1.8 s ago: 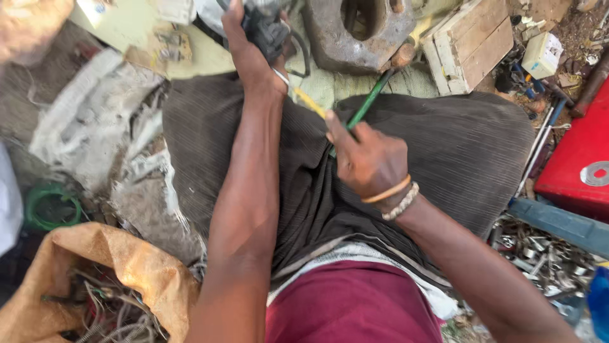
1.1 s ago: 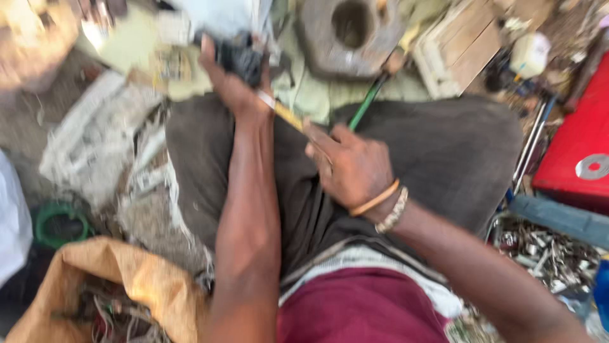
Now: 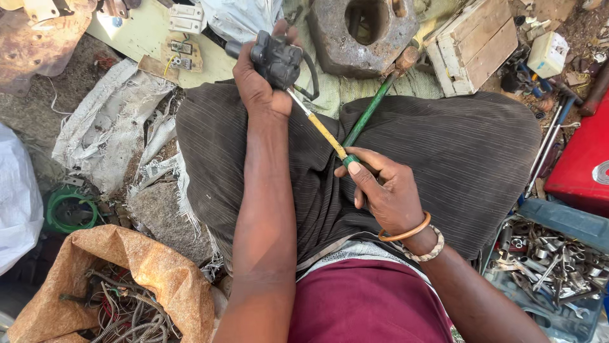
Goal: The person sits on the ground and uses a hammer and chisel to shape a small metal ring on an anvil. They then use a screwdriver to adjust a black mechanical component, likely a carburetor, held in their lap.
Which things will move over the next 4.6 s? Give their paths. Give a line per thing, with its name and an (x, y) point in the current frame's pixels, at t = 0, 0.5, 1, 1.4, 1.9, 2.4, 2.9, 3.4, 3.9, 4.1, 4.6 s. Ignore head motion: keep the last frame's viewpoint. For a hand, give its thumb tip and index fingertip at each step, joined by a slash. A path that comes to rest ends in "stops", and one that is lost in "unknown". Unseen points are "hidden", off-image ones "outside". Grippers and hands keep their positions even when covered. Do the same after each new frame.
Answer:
black mechanical component with cable: (277, 60) (273, 69) (275, 62) (277, 71) (298, 74) (346, 94) (341, 89) (322, 81) (311, 71) (308, 70) (314, 72)
screwdriver with green handle and yellow shaft: (338, 149) (329, 150) (330, 146) (348, 151) (349, 142) (365, 166) (374, 175) (370, 152) (373, 147) (369, 139) (370, 149)
left hand: (251, 40)/(270, 28) (252, 46)/(269, 35) (249, 42)/(266, 27) (244, 54)/(262, 36) (280, 51)/(293, 41) (336, 68)/(340, 67) (326, 66)/(349, 58) (302, 57)/(327, 50) (286, 51)/(312, 37) (285, 48)/(312, 34) (288, 46)/(315, 32)
right hand: (354, 167)/(344, 151) (355, 157)/(338, 158) (349, 155)/(335, 149) (359, 149)/(340, 153) (352, 170)/(360, 154) (358, 172)/(365, 166) (390, 201)/(385, 182) (387, 178)/(393, 160) (397, 161)/(382, 153) (390, 152)/(392, 133) (386, 165)/(374, 156)

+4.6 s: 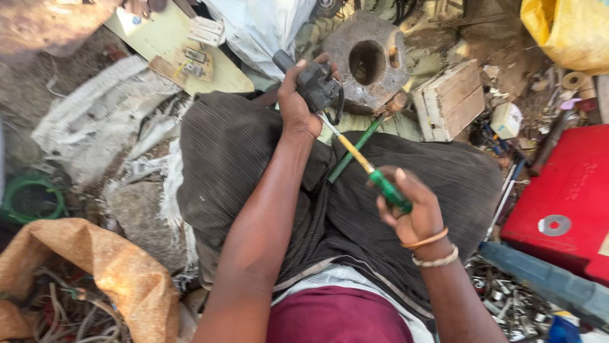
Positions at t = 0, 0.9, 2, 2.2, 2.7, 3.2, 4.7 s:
black mechanical component with cable: (317, 87) (304, 69) (302, 68) (302, 70) (322, 78) (329, 80) (322, 81)
screwdriver with green handle and yellow shaft: (364, 162) (366, 143) (365, 138) (366, 140) (400, 155) (364, 106) (363, 102)
left hand: (299, 59)/(323, 52) (284, 49)/(308, 38) (281, 54)/(302, 43) (279, 53)/(300, 43) (296, 57)/(315, 50) (313, 56)/(326, 50) (301, 55)/(321, 54)
right hand: (377, 178)/(365, 170) (394, 162)/(397, 164) (397, 152)/(399, 155) (397, 156)/(395, 153) (365, 148)/(360, 144) (340, 108)/(333, 116) (334, 112)/(334, 113)

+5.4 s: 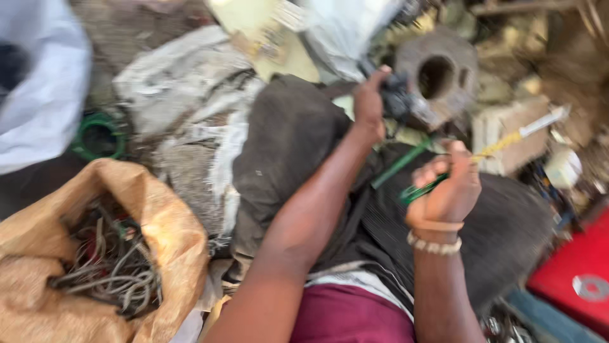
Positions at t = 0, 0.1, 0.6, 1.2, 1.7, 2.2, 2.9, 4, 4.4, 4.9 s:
black mechanical component with cable: (395, 95) (399, 89) (408, 113) (400, 118) (385, 104) (380, 100) (380, 100) (367, 90) (360, 98) (368, 93)
screwdriver with green handle and yellow shaft: (483, 154) (393, 148) (479, 148) (434, 141) (435, 190) (402, 186) (409, 179) (403, 162) (381, 176) (390, 166)
left hand: (382, 67)/(390, 72) (394, 68)/(402, 74) (404, 76)/(417, 83) (406, 79)/(409, 84) (379, 73)/(385, 73) (372, 74)/(381, 73) (370, 74)/(381, 72) (354, 70)/(364, 74) (347, 74)/(360, 73) (354, 69)/(368, 69)
right hand: (454, 139)/(442, 153) (380, 165)/(377, 141) (446, 143)/(461, 129) (414, 156)/(440, 136) (417, 220)/(443, 192) (401, 218)/(410, 197) (409, 211)/(421, 189) (392, 197)/(397, 182) (391, 195)/(386, 176) (400, 191)/(398, 170)

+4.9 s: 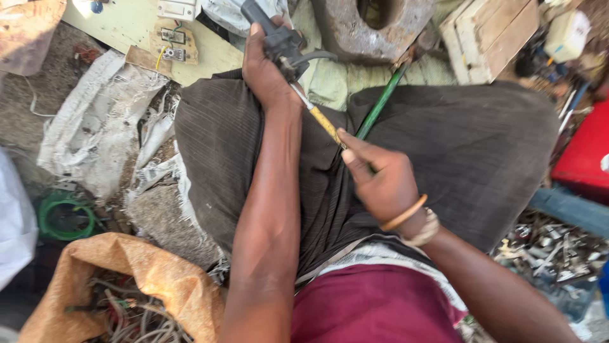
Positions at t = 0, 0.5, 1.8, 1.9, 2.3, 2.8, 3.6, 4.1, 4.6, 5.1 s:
black mechanical component with cable: (285, 50) (295, 66) (356, 94) (354, 92) (353, 96) (343, 110) (338, 85) (292, 85) (281, 58) (272, 45)
screwdriver with green handle and yellow shaft: (331, 131) (348, 135) (405, 138) (410, 129) (399, 140) (394, 142) (390, 147) (360, 148) (334, 118) (340, 152)
left hand: (254, 32)/(272, 23) (271, 40)/(287, 41) (338, 75)/(343, 88) (338, 73)/(344, 84) (333, 77)/(344, 85) (325, 89)/(331, 96) (321, 66)/(326, 77) (261, 59)/(272, 61) (246, 30)/(256, 31) (233, 9)/(246, 13)
right hand: (351, 155)/(343, 129) (374, 146)/(357, 135) (416, 156)/(416, 142) (421, 139)/(420, 125) (411, 151)/(407, 147) (404, 160)/(404, 139) (405, 154)/(398, 147) (378, 155)/(375, 160) (326, 118)/(329, 117) (340, 163)/(339, 142)

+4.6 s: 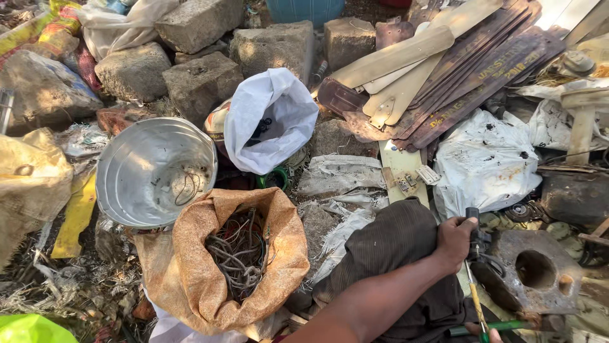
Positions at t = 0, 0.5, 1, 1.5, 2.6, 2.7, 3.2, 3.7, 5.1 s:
black mechanical component with cable: (479, 244) (479, 235) (481, 235) (482, 225) (495, 253) (493, 255) (489, 253) (492, 253) (481, 249)
screwdriver with green handle and yellow shaft: (478, 307) (491, 309) (497, 316) (492, 303) outside outside (505, 322) (516, 322) (561, 310)
left hand: (475, 218)/(477, 223) (476, 207)/(479, 214) (477, 211)/(478, 217) (478, 204)/(482, 207) (482, 228)/(495, 240) (481, 226)/(496, 239) (475, 234)/(494, 239) (478, 233)/(494, 238) (472, 231)/(485, 236)
right hand: (474, 299)/(472, 305) (488, 313)/(493, 305) (486, 334)/(504, 329) (511, 320)/(507, 312) outside outside outside outside (573, 334)/(591, 337)

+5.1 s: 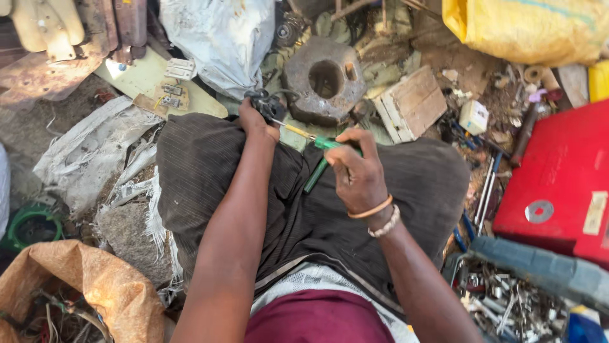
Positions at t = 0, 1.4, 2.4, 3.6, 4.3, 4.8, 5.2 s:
black mechanical component with cable: (267, 106) (273, 109) (275, 102) stops
screwdriver with green handle and yellow shaft: (312, 138) (322, 137) (324, 129) (323, 102) (315, 87) (311, 89) (315, 80)
left hand: (249, 95)/(261, 91) (254, 98)/(266, 94) (255, 95)/(267, 91) (257, 99)/(273, 93) stops
right hand: (329, 151)/(339, 141) (337, 149)/(343, 143) (339, 146)/(351, 128) (290, 102)/(303, 90) (285, 99)/(297, 76) (283, 96)/(296, 73) (285, 94)/(297, 71)

